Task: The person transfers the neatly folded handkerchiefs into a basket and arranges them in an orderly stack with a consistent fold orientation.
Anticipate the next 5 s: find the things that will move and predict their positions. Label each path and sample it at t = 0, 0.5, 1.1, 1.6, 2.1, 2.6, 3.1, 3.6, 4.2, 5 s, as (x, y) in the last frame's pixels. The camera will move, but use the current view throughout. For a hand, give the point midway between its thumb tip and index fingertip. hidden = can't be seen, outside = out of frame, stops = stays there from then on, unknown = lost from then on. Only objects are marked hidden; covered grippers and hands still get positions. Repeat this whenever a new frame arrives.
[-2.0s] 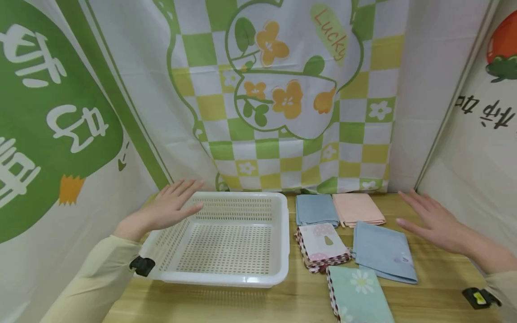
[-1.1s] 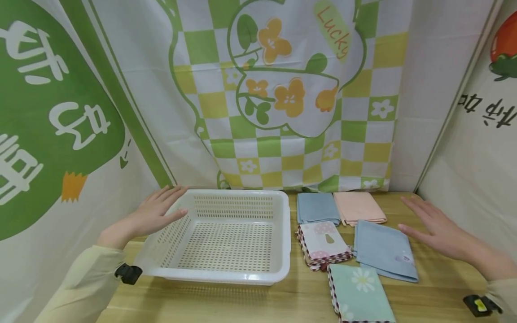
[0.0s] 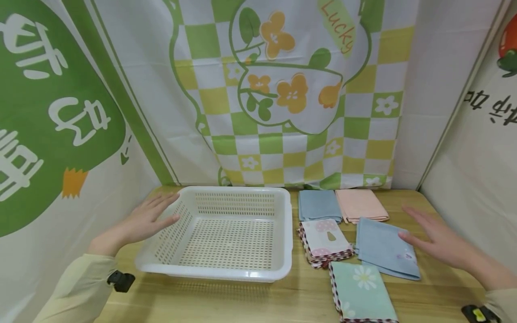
left hand: (174, 205) (169, 208) (165, 211) (164, 212) (161, 214) (160, 216) (160, 217) (159, 218) stops
right hand: (390, 217) (390, 221) (388, 228) (384, 233) (381, 240) (378, 245) (377, 251) (375, 256) (371, 259) (367, 260)

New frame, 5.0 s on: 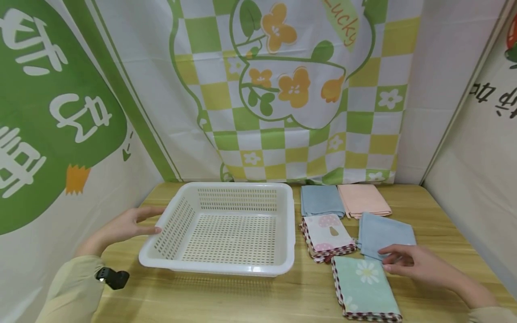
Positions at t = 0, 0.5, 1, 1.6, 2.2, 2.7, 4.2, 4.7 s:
right hand: (370, 256) (370, 257) (369, 262) (367, 265) (368, 267) (367, 267) (366, 264) (365, 261)

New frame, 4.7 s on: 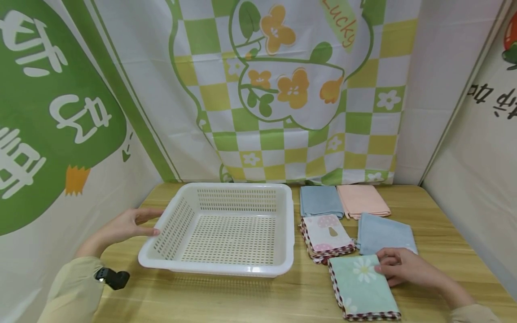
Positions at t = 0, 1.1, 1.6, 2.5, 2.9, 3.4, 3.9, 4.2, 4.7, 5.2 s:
mint green daisy handkerchief with checkered trim: (363, 286) (362, 284) (360, 281) (360, 274) (362, 267) (362, 258) (360, 252) (359, 249) (357, 244) (353, 240)
right hand: (364, 261) (359, 260) (358, 258) (357, 250) (363, 240) (364, 231) (363, 227) (360, 226) (357, 224) (356, 219)

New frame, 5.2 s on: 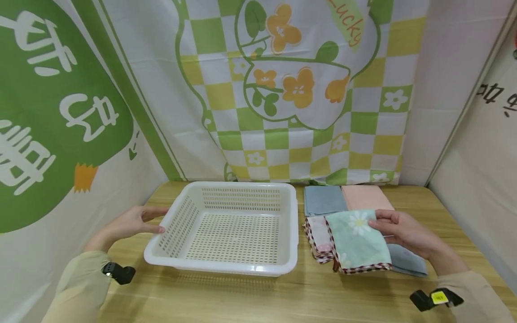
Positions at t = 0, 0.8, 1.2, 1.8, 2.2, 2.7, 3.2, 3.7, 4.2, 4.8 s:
mint green daisy handkerchief with checkered trim: (358, 240) (354, 235) (353, 233) (350, 228) (345, 224) (341, 220) (334, 213) (326, 207) (319, 204) (309, 203)
right hand: (361, 220) (358, 217) (357, 216) (354, 211) (348, 208) (341, 201) (334, 195) (328, 188) (324, 183) (316, 180)

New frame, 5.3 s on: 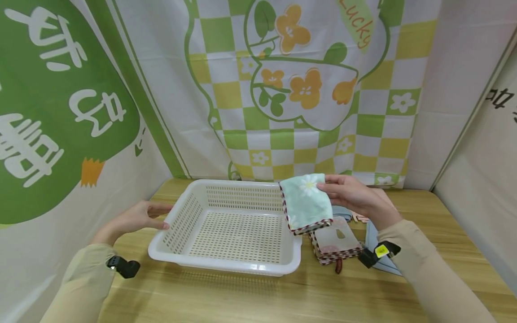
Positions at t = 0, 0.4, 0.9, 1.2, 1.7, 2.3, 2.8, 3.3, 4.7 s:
mint green daisy handkerchief with checkered trim: (306, 202) (299, 202) (288, 202) (282, 202) (277, 205) (269, 207) (265, 208) (258, 210) (249, 212)
right hand: (314, 180) (306, 180) (295, 181) (290, 181) (285, 184) (274, 187) (271, 192) (265, 193) (250, 196)

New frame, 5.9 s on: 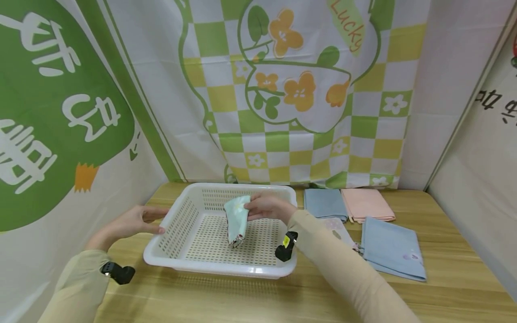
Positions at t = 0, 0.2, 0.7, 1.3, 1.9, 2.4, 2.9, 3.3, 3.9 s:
mint green daisy handkerchief with checkered trim: (237, 219) (234, 221) (231, 223) (236, 225) (237, 227) (237, 229) (239, 229) (240, 230) (242, 233)
right hand: (238, 206) (235, 207) (234, 210) (238, 211) (240, 212) (242, 213) (245, 214) (247, 211) (248, 210)

